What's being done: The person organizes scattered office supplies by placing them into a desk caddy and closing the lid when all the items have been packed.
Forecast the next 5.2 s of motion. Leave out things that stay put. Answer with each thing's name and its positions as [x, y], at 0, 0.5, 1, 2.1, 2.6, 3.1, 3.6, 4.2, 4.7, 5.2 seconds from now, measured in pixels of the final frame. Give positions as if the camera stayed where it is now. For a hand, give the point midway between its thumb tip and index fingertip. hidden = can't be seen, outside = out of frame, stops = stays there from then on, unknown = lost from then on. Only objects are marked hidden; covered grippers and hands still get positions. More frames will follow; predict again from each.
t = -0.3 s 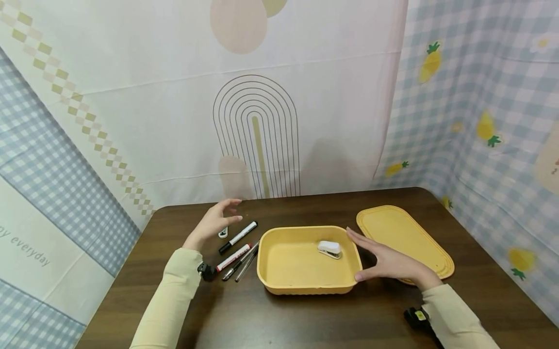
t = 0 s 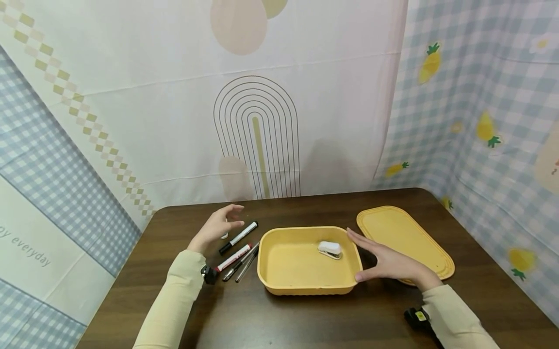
white marker with black cap: [239, 238] [239, 238] [239, 238] [240, 236] [241, 234] [241, 234] [239, 230] [231, 215] [224, 201] [224, 195]
left hand: [246, 215] [248, 222] [251, 227] [251, 231] [250, 231] [249, 230] [247, 224] [240, 208] [233, 192] [233, 186]

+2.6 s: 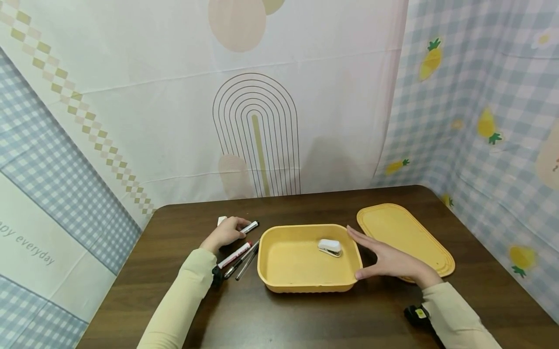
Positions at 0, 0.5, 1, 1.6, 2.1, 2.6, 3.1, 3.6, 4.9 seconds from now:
white marker with black cap: [241, 233] [241, 232] [239, 228] [231, 214] [224, 199] [223, 193] [243, 187] [264, 183] [316, 211]
left hand: [250, 230] [249, 228] [247, 223] [240, 206] [232, 191] [233, 184] [252, 179] [274, 174] [331, 206]

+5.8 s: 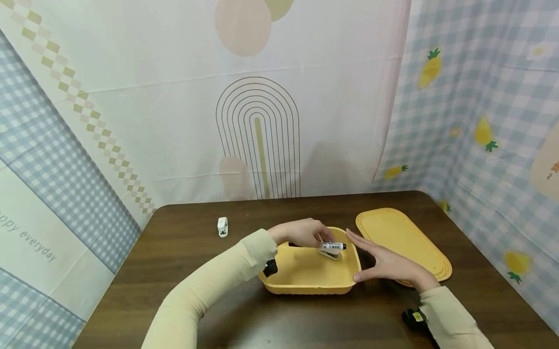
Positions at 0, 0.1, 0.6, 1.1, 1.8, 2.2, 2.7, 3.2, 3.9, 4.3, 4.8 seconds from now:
white marker with black cap: [318, 245] [318, 247] [316, 256] [317, 260] [313, 281] stops
left hand: [330, 244] [330, 246] [329, 255] [328, 260] [330, 257] [331, 245] [331, 233] [309, 213] [272, 185] [253, 194] [235, 212]

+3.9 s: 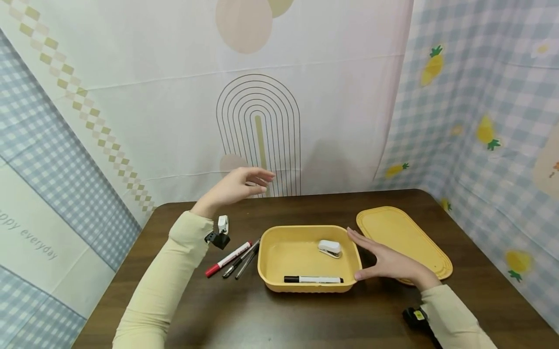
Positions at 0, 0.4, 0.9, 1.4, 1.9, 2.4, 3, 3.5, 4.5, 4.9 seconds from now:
white marker with red cap: [228, 259] [228, 259] [228, 259] [228, 259] [228, 259] [228, 259] [228, 258] [228, 254] [225, 248] [222, 237]
left hand: [272, 184] [253, 192] [236, 211] [232, 227] [237, 237] [241, 247] [241, 251] [239, 248] [236, 242] [233, 230]

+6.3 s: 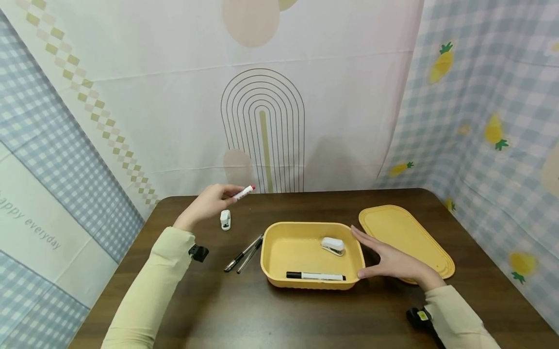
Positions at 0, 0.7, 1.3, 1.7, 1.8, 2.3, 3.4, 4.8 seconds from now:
white marker with red cap: [234, 199] [263, 186] [283, 182] [293, 188] [295, 191] [307, 206] [314, 225] [318, 237]
left hand: [243, 195] [273, 182] [293, 179] [302, 186] [305, 189] [318, 203] [326, 225] [329, 238]

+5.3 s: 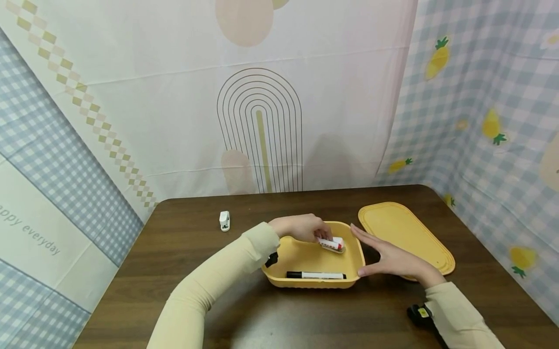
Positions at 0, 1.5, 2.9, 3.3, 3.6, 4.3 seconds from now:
white marker with red cap: [317, 239] [310, 244] stops
left hand: [326, 240] [321, 244] [324, 243] [322, 235] [322, 223] [310, 197]

